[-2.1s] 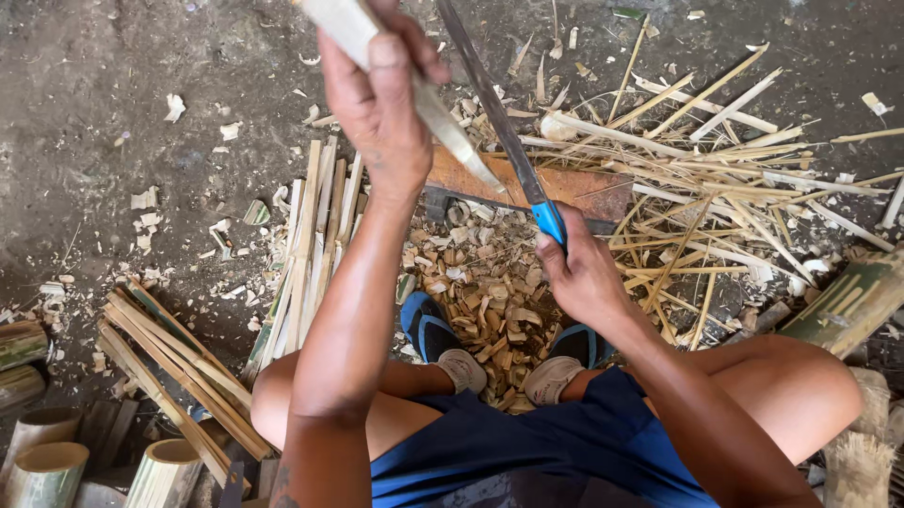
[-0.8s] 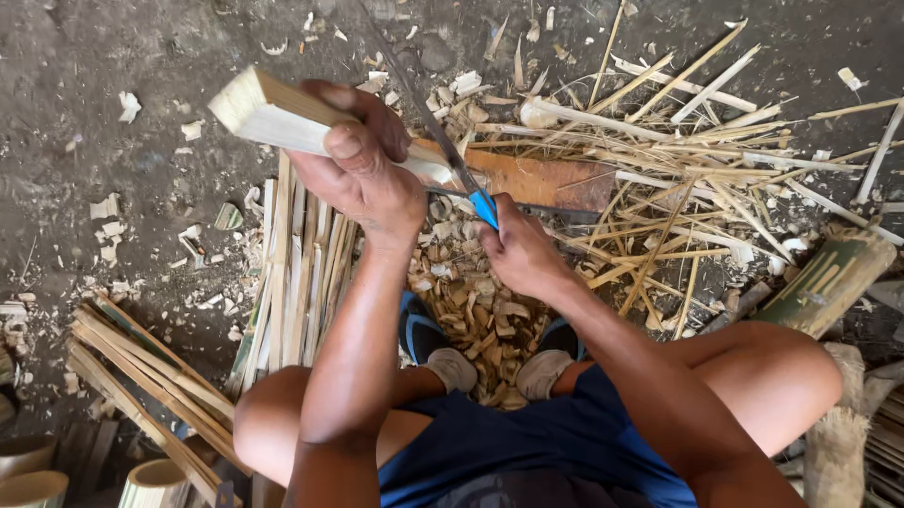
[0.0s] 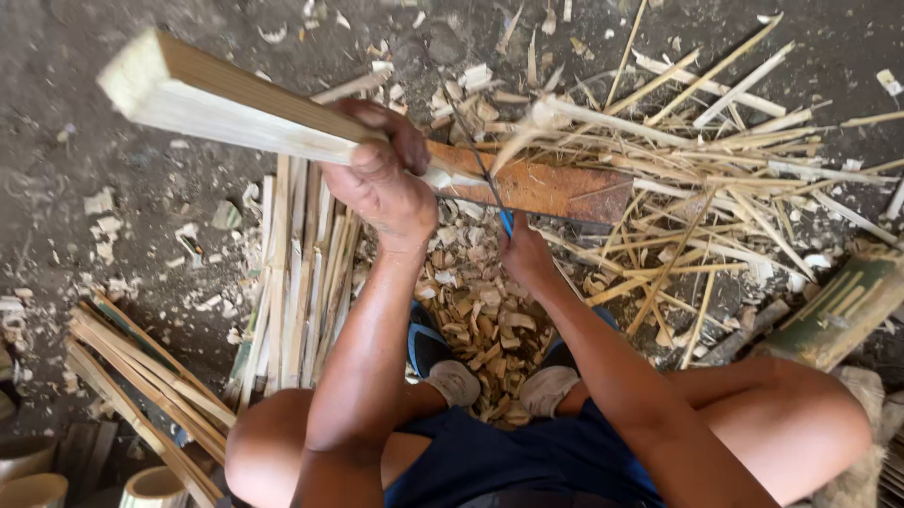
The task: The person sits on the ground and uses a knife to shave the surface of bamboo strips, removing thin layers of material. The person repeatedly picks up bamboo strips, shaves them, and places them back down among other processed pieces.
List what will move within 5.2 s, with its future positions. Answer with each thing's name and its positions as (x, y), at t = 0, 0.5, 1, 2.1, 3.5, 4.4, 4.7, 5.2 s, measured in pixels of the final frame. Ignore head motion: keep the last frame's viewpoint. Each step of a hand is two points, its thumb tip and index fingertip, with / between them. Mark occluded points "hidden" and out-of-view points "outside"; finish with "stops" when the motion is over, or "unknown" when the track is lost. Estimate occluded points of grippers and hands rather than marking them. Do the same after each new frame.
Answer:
knife with blue handle: (483, 172) (488, 179) (502, 187) (515, 147) (462, 182) (517, 198) (506, 129) (500, 146)
bamboo strip: (339, 141) (298, 131) (275, 144) (381, 164) (300, 135) (321, 125) (369, 130) (397, 151)
left hand: (365, 155)/(382, 119) (308, 147)/(344, 110) (281, 150)/(314, 112) (382, 168)/(388, 107) (306, 149)/(345, 120) (349, 107)/(322, 60) (308, 97)/outside (380, 136)/(287, 10)
right hand: (498, 235)/(507, 223) (496, 233)/(505, 229) (503, 239)/(518, 234) (517, 246)/(526, 223) (490, 224)/(499, 203) (522, 248)/(532, 245) (547, 246)/(554, 223) (550, 261)/(554, 239)

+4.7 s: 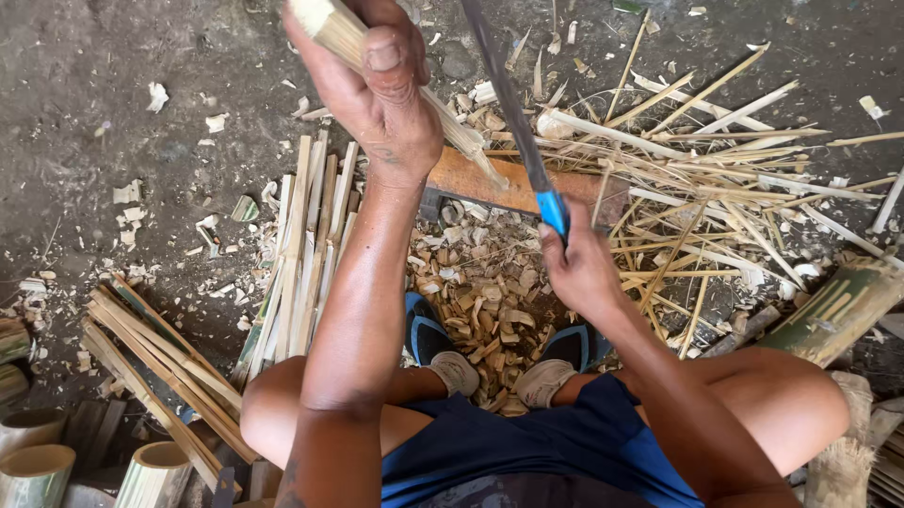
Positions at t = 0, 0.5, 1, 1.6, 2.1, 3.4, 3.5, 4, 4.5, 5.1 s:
knife with blue handle: (517, 124) (514, 127) (525, 168) (562, 175) (552, 147) (493, 148) (500, 162) (548, 127) (536, 212) (532, 203)
bamboo strip: (410, 92) (434, 105) (480, 102) (535, 102) (525, 77) (437, 104) (443, 106) (492, 85) (536, 75) (474, 84)
left hand: (368, 55)/outside (425, 86)/outside (492, 105)/outside (551, 104)/outside (535, 75)/outside (468, 106)/(466, 83) (481, 100)/(474, 83) (523, 89)/(510, 86) (568, 71)/(541, 58) (501, 77)/(492, 72)
right hand: (552, 233)/(559, 214) (556, 233)/(560, 214) (534, 238)/(531, 224) (573, 220)/(573, 217) (580, 235)/(593, 190) (519, 212)/(525, 199) (521, 210)/(529, 200) (539, 189)/(542, 188) (525, 222)/(530, 230) (529, 243)/(539, 245)

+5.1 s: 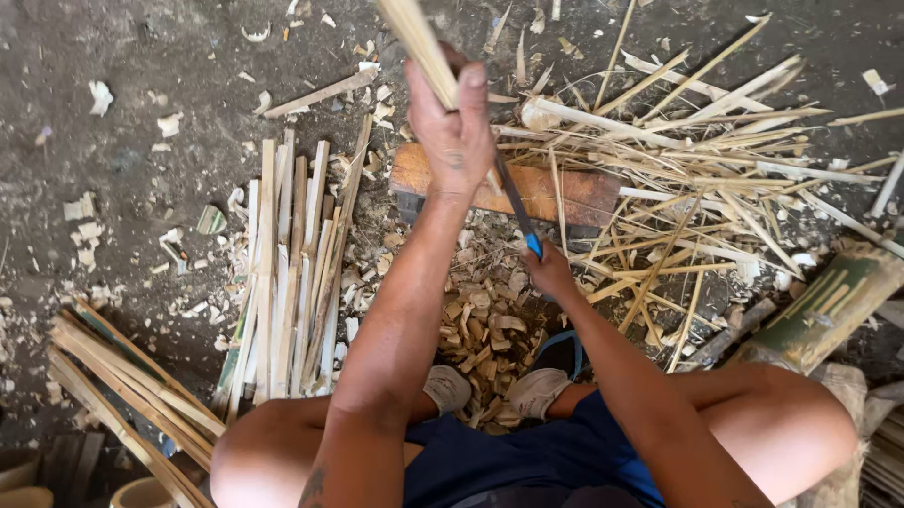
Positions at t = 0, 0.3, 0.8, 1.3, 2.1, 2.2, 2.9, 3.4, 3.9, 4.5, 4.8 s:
knife with blue handle: (516, 202) (629, 244) (610, 216) (550, 211) (494, 200) (491, 187) (508, 216) (479, 173) (522, 205) (495, 171) (499, 183)
bamboo strip: (444, 85) (429, 75) (527, 48) (447, 100) (351, 202) (359, 188) (332, 206) (298, 201) (316, 162) (413, 87) (413, 95)
left hand: (474, 77)/(463, 68) (478, 119)/(462, 77) (527, 82)/(509, 59) (457, 92)/(450, 62) (338, 230)/(379, 191) (338, 220)/(385, 191) (303, 227)/(352, 203) (263, 221)/(310, 196) (303, 202)/(341, 148) (419, 108)/(448, 72) (431, 113)/(448, 73)
right hand: (514, 245)/(525, 245) (618, 250)/(637, 251) (597, 265)/(604, 268) (547, 275)/(558, 271) (501, 247)/(507, 233) (506, 255)/(516, 236) (503, 234)/(513, 215) (491, 248)/(501, 231) (528, 261)/(547, 240) (515, 234)/(517, 221) (513, 222)/(522, 209)

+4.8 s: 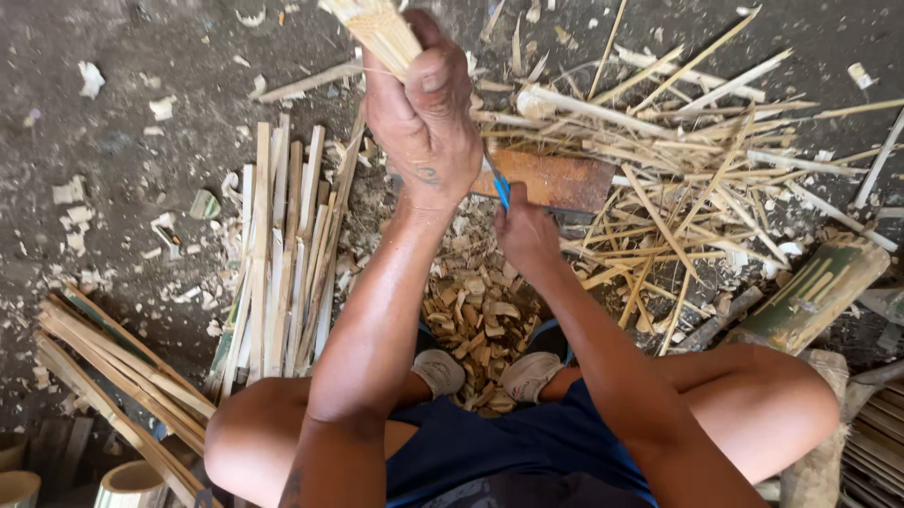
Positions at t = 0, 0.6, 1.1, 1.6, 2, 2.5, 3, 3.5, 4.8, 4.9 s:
knife with blue handle: (492, 169) (507, 172) (483, 147) (471, 169) (475, 153) (517, 193) (521, 127) (527, 123) (494, 149) (493, 137)
bamboo strip: (407, 63) (362, 68) (358, 59) (302, 56) (301, 65) (340, 81) (417, 103) (415, 100) (390, 94) (392, 109)
left hand: (423, 79)/(440, 46) (376, 85)/(401, 74) (382, 84)/(400, 70) (311, 55)/(339, 49) (305, 65)/(338, 56) (355, 87)/(308, 21) (458, 119)/(450, 85) (461, 110)/(445, 81) (442, 115)/(447, 97) (434, 116)/(441, 103)
right hand: (505, 207)/(514, 194) (503, 226)/(511, 211) (497, 221)/(505, 206) (484, 221)/(493, 209) (491, 217)/(499, 212) (519, 246)/(529, 239) (538, 214)/(545, 192) (542, 213)/(548, 199) (504, 215)/(514, 212) (504, 215)/(513, 206)

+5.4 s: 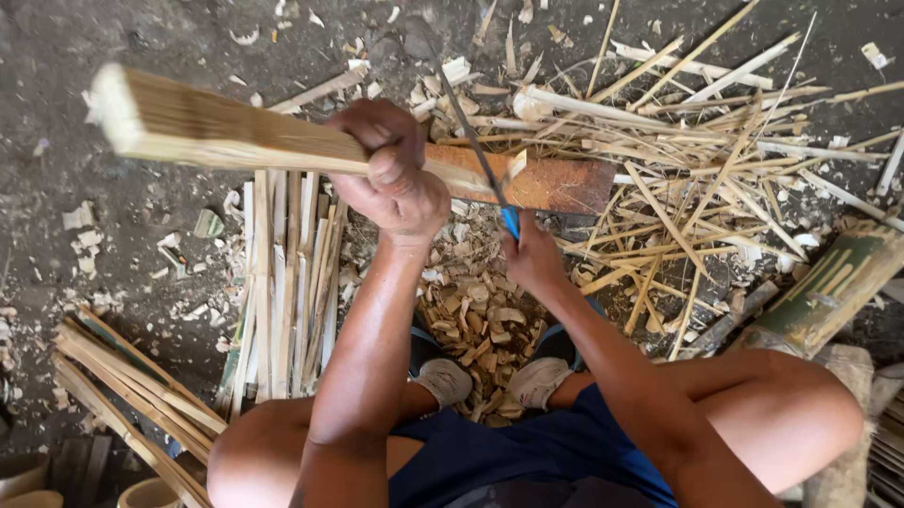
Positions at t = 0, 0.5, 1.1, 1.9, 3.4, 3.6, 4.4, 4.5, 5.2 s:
knife with blue handle: (480, 158) (510, 198) (434, 202) (265, 338) (316, 202) (373, 196) (544, 198) (520, 194) (516, 183)
bamboo strip: (339, 152) (339, 101) (321, 181) (167, 418) hidden hidden hidden hidden hidden
pale bamboo strip: hidden hidden hidden hidden (176, 294) (177, 279) (428, 171) (416, 184) (417, 221)
left hand: (379, 155)/(392, 143) (433, 133)/(404, 104) (313, 145)/(294, 149) (210, 415)/(196, 417) (183, 300)/(166, 283) (104, 257)/(86, 226) (388, 118)/(382, 76) (380, 145)/(379, 95) (443, 229)/(427, 172)
right hand: (507, 229)/(513, 224) (513, 251)/(532, 231) (467, 269)/(474, 269) (339, 358)/(351, 349) (386, 303)/(392, 292) (422, 290)/(426, 282) (556, 294)/(567, 269) (554, 297)/(562, 277) (539, 273)/(552, 243)

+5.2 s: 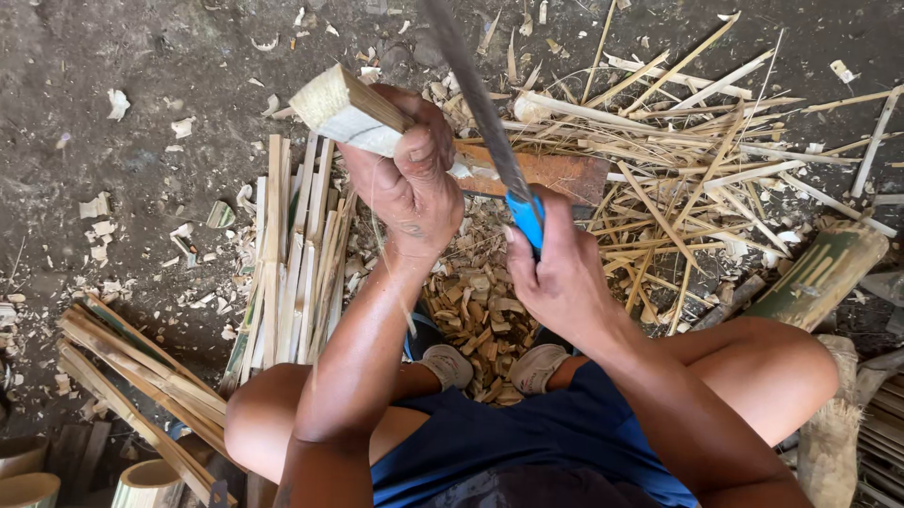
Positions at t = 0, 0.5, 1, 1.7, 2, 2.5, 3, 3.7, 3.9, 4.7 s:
knife with blue handle: (492, 134) (489, 165) (481, 163) (417, 143) (488, 167) (484, 169) (514, 190) (450, 137) (481, 127) (446, 127)
pale bamboo strip: (395, 138) (410, 119) (391, 131) (344, 130) (331, 103) (309, 98) (346, 76) (374, 125) (361, 122) (368, 115)
left hand: (416, 138)/(405, 98) (416, 131)/(405, 92) (389, 121)/(390, 87) (359, 135)/(374, 114) (343, 102)/(362, 91) (324, 97)/(339, 75) (336, 77)/(329, 15) (387, 113)/(385, 98) (378, 113)/(385, 102) (390, 97)/(390, 92)
right hand: (516, 220)/(526, 190) (513, 229)/(520, 204) (502, 228)/(511, 213) (486, 199)/(486, 187) (495, 219)/(502, 209) (498, 212)/(508, 201) (513, 234)/(525, 231) (508, 227)/(510, 211) (512, 222)/(516, 209) (499, 215)/(500, 202)

